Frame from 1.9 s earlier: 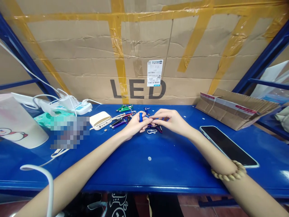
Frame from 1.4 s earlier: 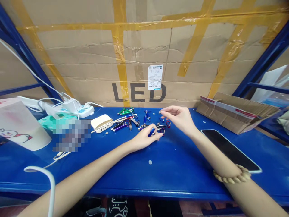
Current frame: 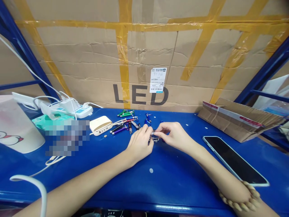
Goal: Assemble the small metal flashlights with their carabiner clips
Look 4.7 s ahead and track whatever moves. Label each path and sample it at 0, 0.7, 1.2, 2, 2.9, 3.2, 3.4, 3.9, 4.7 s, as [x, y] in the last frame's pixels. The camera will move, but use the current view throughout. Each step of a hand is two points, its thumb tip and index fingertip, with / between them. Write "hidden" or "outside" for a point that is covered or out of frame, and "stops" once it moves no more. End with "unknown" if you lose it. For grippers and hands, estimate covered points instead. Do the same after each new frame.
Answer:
blue mini flashlight: [150, 137] [151, 132] [149, 132] [150, 134] hidden hidden hidden hidden [148, 136]
left hand: [151, 136]/[152, 136] [153, 135]/[155, 134] [152, 133]/[152, 133] [148, 140]/[151, 136] [150, 125]/[152, 128] [151, 128]/[151, 135] [151, 129]/[149, 137] [149, 127]/[151, 135] [146, 127]/[148, 128]
right hand: [154, 133]/[157, 137] [153, 125]/[159, 139] [156, 128]/[161, 138] [150, 132]/[156, 142] [152, 129]/[153, 127] [157, 131]/[151, 132] [155, 134]/[152, 136] [155, 134]/[153, 137] [147, 135]/[151, 144]

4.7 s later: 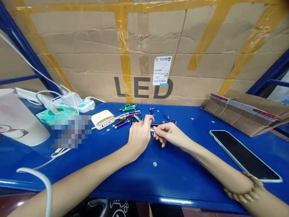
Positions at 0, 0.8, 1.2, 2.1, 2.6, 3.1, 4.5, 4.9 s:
blue mini flashlight: [151, 130] [154, 123] [151, 124] [151, 127] [153, 124] [144, 116] stops
left hand: [150, 121]/[151, 122] [157, 123]/[159, 121] [156, 122]/[157, 125] [156, 127]/[160, 122] [156, 125]/[161, 119] [149, 115]/[151, 111] [156, 116]/[149, 120] [154, 116]/[147, 120]
right hand: [150, 129]/[155, 138] [157, 116]/[161, 128] [162, 124]/[156, 126] [160, 125]/[160, 127] [158, 126]/[157, 133] [171, 112]/[170, 111] [157, 123]/[155, 123] [156, 126]/[151, 119]

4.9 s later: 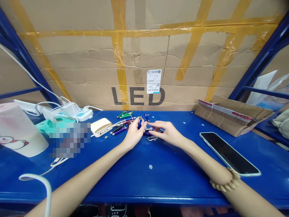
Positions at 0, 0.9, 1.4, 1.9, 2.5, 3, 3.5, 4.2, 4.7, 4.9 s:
blue mini flashlight: [140, 124] [142, 127] [143, 128] [144, 129] hidden hidden [114, 120] [114, 120] hidden hidden
silver mini flashlight: hidden hidden hidden hidden hidden hidden [136, 124] [149, 128] [135, 122] hidden
left hand: [148, 122]/[142, 126] [149, 124]/[144, 129] [150, 125]/[144, 129] [147, 131]/[145, 132] [136, 114]/[135, 121] [125, 116]/[126, 113] [136, 125]/[137, 125] [152, 128]/[151, 131] [138, 124]/[139, 123] [121, 118]/[126, 114]
right hand: [150, 131]/[146, 125] [149, 132]/[153, 139] [153, 126]/[157, 134] [153, 126]/[155, 134] [156, 122]/[151, 116] [162, 120]/[158, 118] [161, 121]/[157, 121] [154, 130]/[148, 118] [155, 126]/[152, 122] [154, 128]/[151, 124]

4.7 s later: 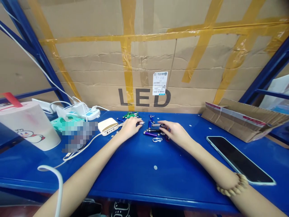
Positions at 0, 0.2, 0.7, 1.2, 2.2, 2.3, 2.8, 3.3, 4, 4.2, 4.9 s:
blue mini flashlight: hidden hidden hidden hidden [129, 115] [132, 118] [135, 119] [136, 117] [141, 121] [140, 122] [139, 122]
blue carabiner clip: hidden hidden hidden hidden [141, 120] [144, 122] [151, 121] [149, 123] [150, 121] [148, 125] [149, 122]
left hand: [143, 124]/[145, 123] [127, 118]/[131, 114] [123, 114]/[125, 114] [125, 116]/[125, 116] [141, 114]/[136, 118] [145, 117]/[140, 121] [148, 121]/[139, 119] [149, 117]/[141, 119] [149, 122]/[144, 123] [150, 123]/[144, 124] [151, 125]/[144, 124]
right hand: [161, 128]/[157, 123] [159, 129]/[156, 126] [156, 132]/[150, 131] [145, 124]/[140, 122] [141, 121]/[141, 121] [144, 123]/[144, 122] [149, 125]/[148, 118] [149, 127]/[148, 123] [148, 126]/[147, 119] [149, 125]/[145, 125] [148, 126]/[148, 125]

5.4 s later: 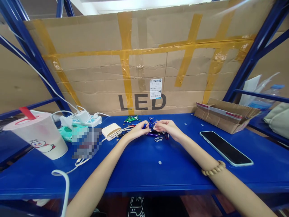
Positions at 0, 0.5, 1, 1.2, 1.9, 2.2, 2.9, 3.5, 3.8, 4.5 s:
left hand: [152, 129]/[147, 128] [151, 122]/[145, 124] [152, 124]/[146, 126] [152, 124]/[147, 126] [152, 124]/[147, 126] [151, 123]/[146, 125] [149, 123]/[146, 125] [150, 120]/[145, 122] [153, 123]/[146, 122] [152, 127]/[147, 124]
right hand: [155, 124]/[154, 124] [152, 127]/[149, 125] [151, 128]/[148, 124] [150, 130]/[147, 129] [150, 131]/[152, 134] [151, 129]/[147, 126] [150, 130]/[148, 131] [153, 125]/[149, 123] stops

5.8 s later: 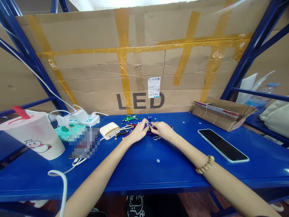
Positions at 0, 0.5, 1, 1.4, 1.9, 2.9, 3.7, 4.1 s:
blue mini flashlight: [146, 125] [143, 122] [141, 121] [130, 115] [118, 108] [132, 119] [140, 123] [141, 125]
left hand: [149, 126]/[148, 126] [148, 121]/[146, 123] [145, 121]/[142, 121] [135, 114]/[132, 115] [124, 108]/[121, 109] [136, 124]/[133, 120] [145, 126]/[146, 123] [145, 126]/[146, 126]
right hand: [151, 128]/[152, 130] [150, 123]/[147, 124] [149, 125]/[146, 123] [152, 126]/[151, 125] [149, 125]/[146, 125] [138, 121]/[138, 120] [142, 121]/[141, 121] [141, 123]/[142, 121]

